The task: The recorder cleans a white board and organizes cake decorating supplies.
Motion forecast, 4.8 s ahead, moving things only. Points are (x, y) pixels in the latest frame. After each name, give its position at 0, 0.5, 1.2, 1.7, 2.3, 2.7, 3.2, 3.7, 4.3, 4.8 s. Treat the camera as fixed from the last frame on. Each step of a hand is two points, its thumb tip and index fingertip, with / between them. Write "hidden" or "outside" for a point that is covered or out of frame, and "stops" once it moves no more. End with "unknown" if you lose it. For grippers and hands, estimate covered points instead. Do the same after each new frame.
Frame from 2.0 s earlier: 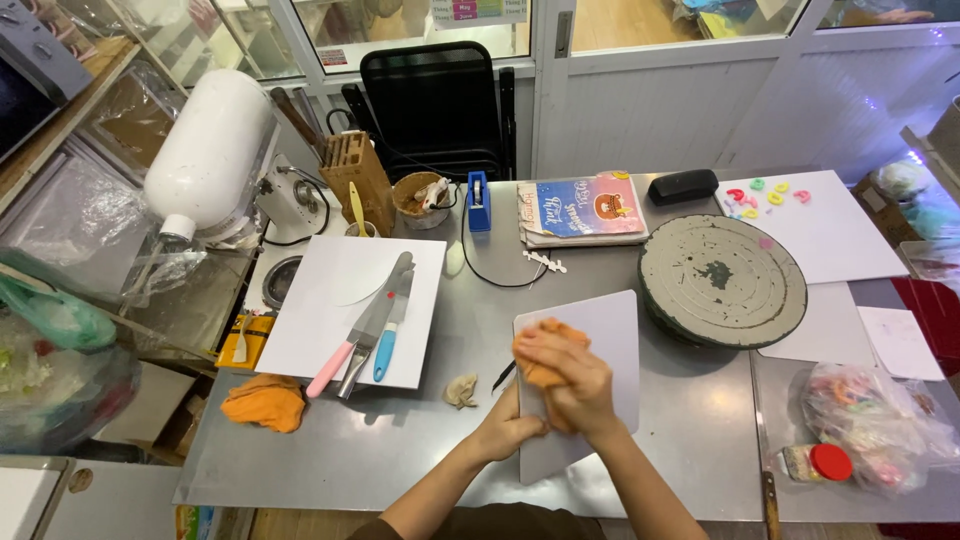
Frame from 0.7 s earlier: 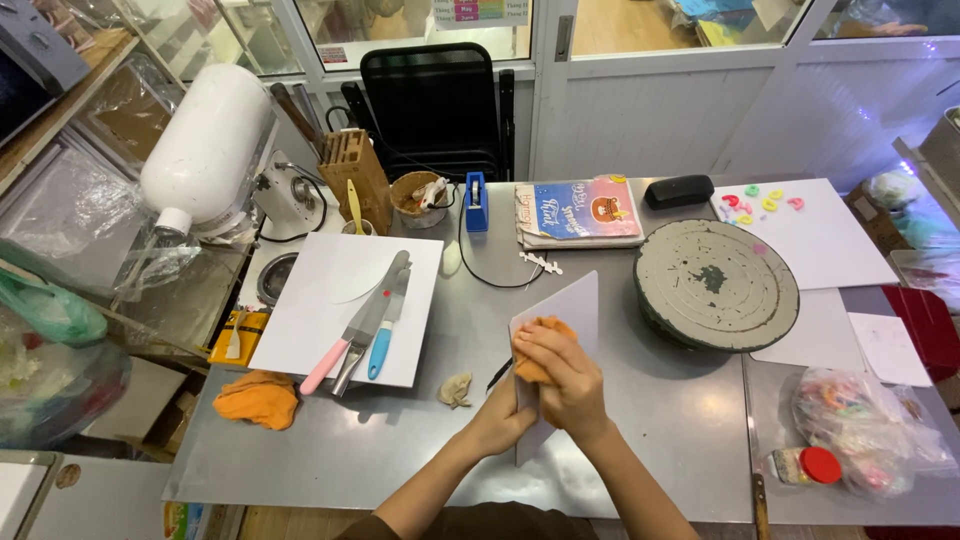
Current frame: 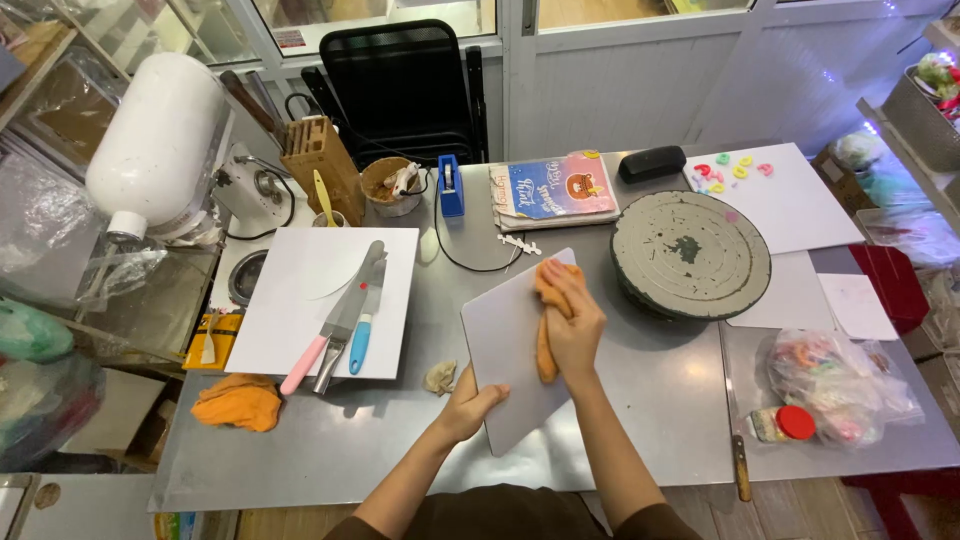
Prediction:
white square cake board: (519, 351) (511, 297) (479, 311) (486, 309) (513, 322) (491, 305) (507, 318) (468, 287) (535, 321) (680, 253)
orange cleaning cloth: (552, 307) (497, 334) (470, 381) (669, 354) (559, 333) (554, 330) (667, 269) (586, 330) (606, 415) (612, 403)
left hand: (503, 391)/(508, 354) (471, 350)/(491, 355) (417, 341)/(474, 330) (393, 328)/(449, 301) (448, 345)/(484, 322) (433, 340)/(473, 319) (420, 347)/(456, 323) (391, 321)/(430, 292) (441, 302)/(486, 292) (483, 353)/(495, 349)
right hand: (553, 312)/(543, 279) (499, 343)/(491, 318) (467, 390)/(455, 371) (700, 339)/(717, 316) (540, 359)/(550, 334) (539, 354)/(530, 338) (652, 266)/(663, 252) (567, 359)/(559, 336) (627, 376)/(600, 365) (720, 300)/(702, 305)

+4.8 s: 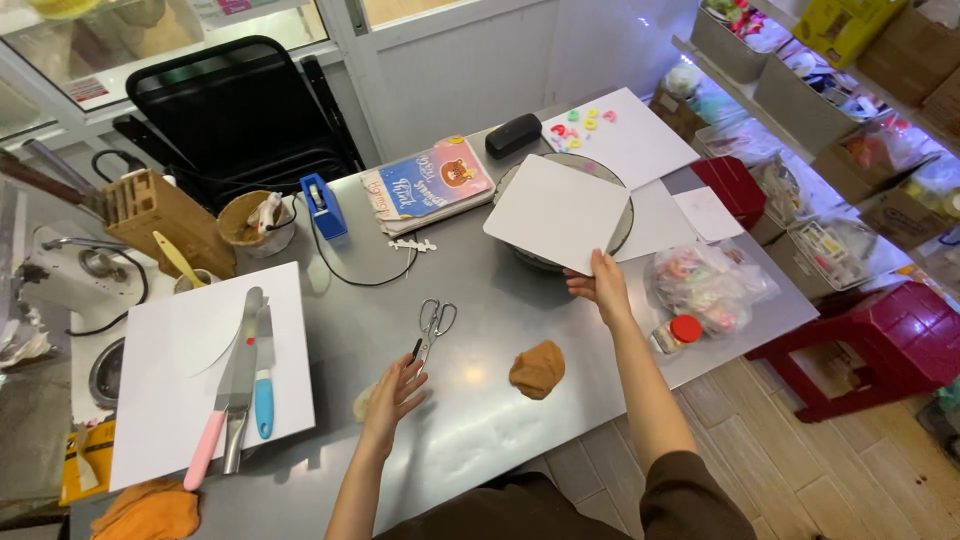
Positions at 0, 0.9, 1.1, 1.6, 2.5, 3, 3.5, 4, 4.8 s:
white square cake board: (557, 213) (534, 189) stops
white square cake board: (654, 222) (654, 222) (654, 222) (660, 215) (638, 178) (602, 194) stops
small white paper note: (706, 214) (706, 214) (706, 214) (706, 214) (706, 214) (707, 212) (614, 179) (546, 216) (546, 216)
long wooden-handled knife: (642, 337) (642, 337) (642, 337) (642, 337) (642, 337) (642, 337) (642, 337) (627, 328) (591, 193)
left hand: (394, 365)/(408, 356) (600, 323)/(608, 333) (648, 271)/(651, 269) (631, 242)/(617, 245) (617, 229)/(611, 234) (571, 246)/(553, 263) (610, 287)/(604, 306) (652, 348)/(638, 360) (604, 261)/(582, 251)
right hand: (598, 248)/(586, 256) (719, 210)/(719, 208) (687, 234)/(687, 230) (692, 223)/(702, 228) (711, 170)/(705, 167) (710, 211)/(730, 209) (654, 160)/(646, 159) (682, 300)/(675, 311) (630, 209)/(631, 192)

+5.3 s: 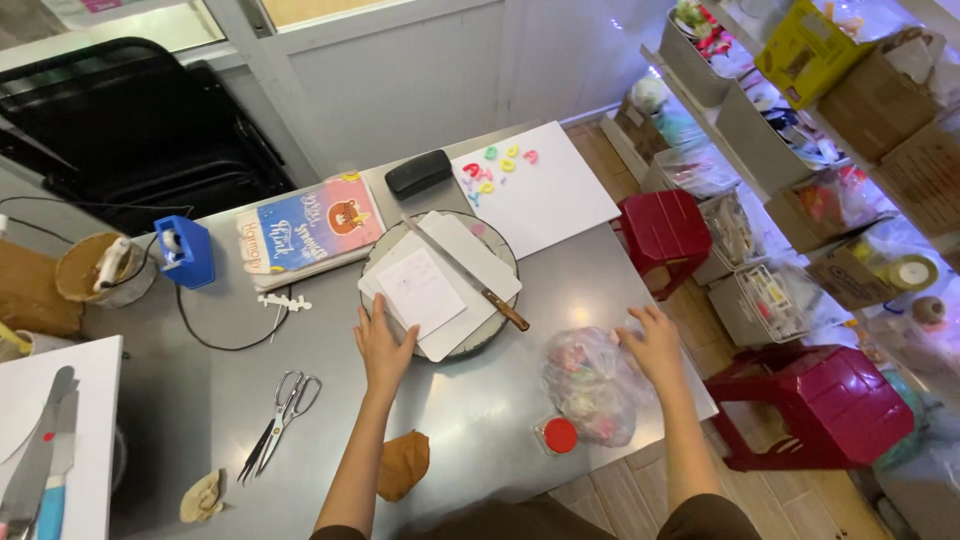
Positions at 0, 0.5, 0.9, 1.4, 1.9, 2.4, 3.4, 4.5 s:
round grey cake turntable: (439, 287) (444, 281) (469, 300) (540, 292) (542, 274) stops
small jar with red lid: (555, 435) (555, 435) (555, 435) (555, 435) (555, 435) (531, 434) outside hidden
left hand: (416, 329)/(376, 297) (417, 338)/(418, 335) (441, 360)/(442, 360) (488, 334)/(487, 329) (512, 361)/(495, 348) (550, 456)/(538, 418) outside outside
right hand: (616, 330)/(632, 310) (589, 370)/(600, 339) (572, 303)/(578, 285) (603, 304)/(614, 289) (629, 345)/(645, 322) (589, 412)/(630, 370) outside (881, 229)/(887, 218)

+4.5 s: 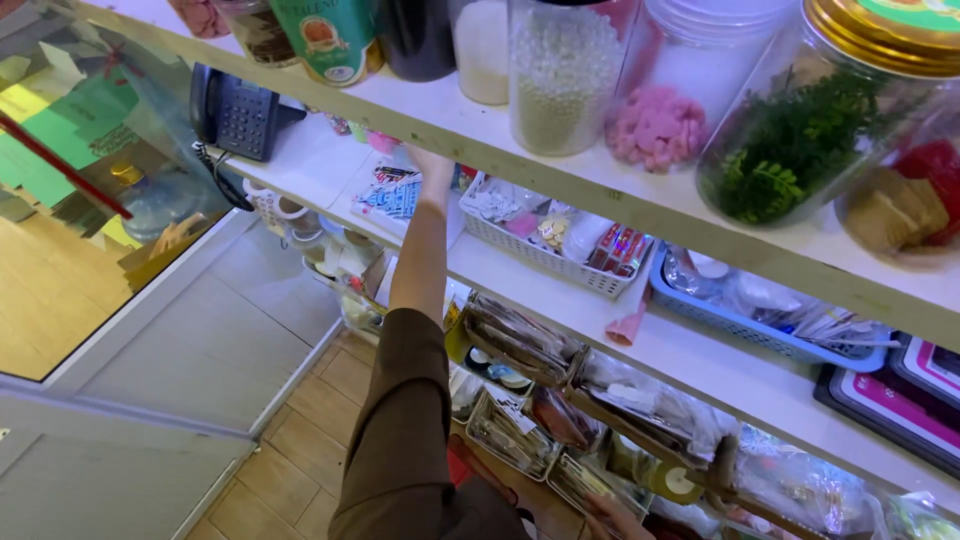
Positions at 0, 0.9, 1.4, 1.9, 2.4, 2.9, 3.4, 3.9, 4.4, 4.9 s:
left hand: (451, 128)/(434, 123) outside outside outside unknown
right hand: (590, 518)/(587, 494) outside outside outside outside unknown

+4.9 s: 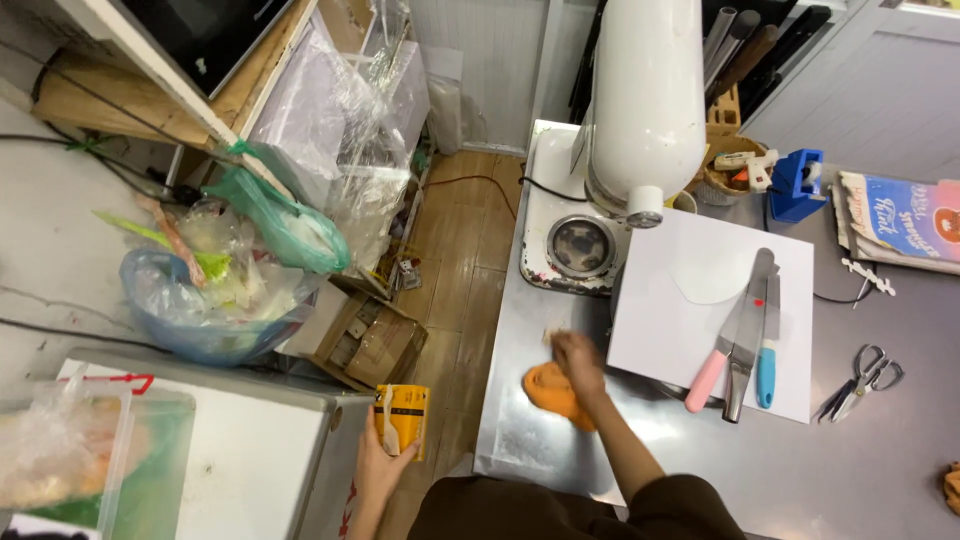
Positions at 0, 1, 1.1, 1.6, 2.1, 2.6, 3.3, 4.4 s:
crumpled beige wipe: (554, 336) (580, 376) hidden hidden hidden hidden (552, 251) (552, 251)
yellow box with black stripe: (401, 420) (434, 389) (433, 395) (424, 422) (425, 425) (466, 366) (518, 328) (521, 326)
bright orange cloth: (555, 393) (555, 393) (555, 393) (555, 393) (555, 393) (555, 393) (538, 453) outside
left hand: (417, 439)/(366, 403) (446, 415)/(405, 366) (445, 422)/(404, 372) (439, 453)/(393, 406) (437, 460)/(393, 410) (473, 407)/(439, 346) (528, 377)/(499, 329) outside
right hand: (554, 348)/(552, 339) (587, 385)/(586, 376) (613, 372)/(617, 370) (570, 331)/(569, 327) (532, 347)/(528, 344) (507, 341)/(503, 335) (549, 476)/(554, 427) outside

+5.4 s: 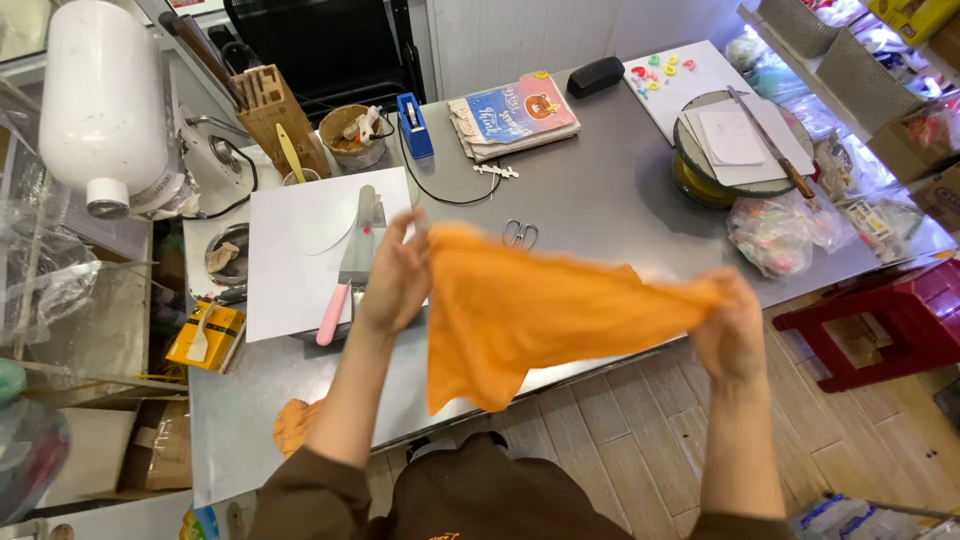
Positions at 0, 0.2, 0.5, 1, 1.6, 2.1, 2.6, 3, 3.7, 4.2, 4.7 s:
bright orange cloth: (533, 312) (523, 315) (537, 336) (563, 300) (581, 286) (507, 344) (466, 353) stops
pale orange cloth: (297, 424) (297, 424) (297, 424) (297, 424) (297, 424) (297, 424) (292, 430) (333, 426) (563, 374) (546, 354) (538, 343)
left hand: (432, 257)/(442, 238) (450, 278)/(482, 282) (453, 290)/(467, 300) (475, 280)/(473, 269) (414, 221)/(502, 229) (467, 313)/(511, 296) (357, 391)/(330, 377) (311, 417)/(317, 408) (459, 379)/(468, 368) (476, 301)/(505, 308) (444, 317)/(464, 320)
right hand: (726, 310)/(707, 293) (605, 354)/(576, 313) (608, 340)/(602, 334) (646, 304)/(652, 287) (671, 258)/(645, 235) (523, 330)/(521, 291) (515, 352)/(516, 337) (476, 380)/(467, 360) (641, 331)/(627, 334) (621, 403)/(597, 362) (629, 352)/(611, 350)

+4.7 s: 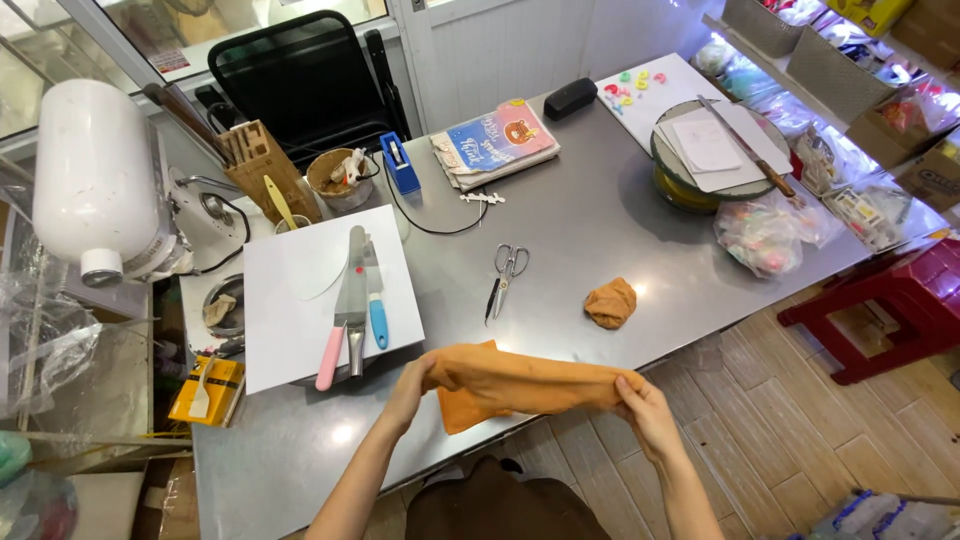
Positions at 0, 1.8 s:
pale orange cloth: (525, 381) (493, 378)
left hand: (432, 359)/(453, 359) (439, 353)/(487, 348)
right hand: (620, 379)/(602, 377) (558, 364)/(527, 369)

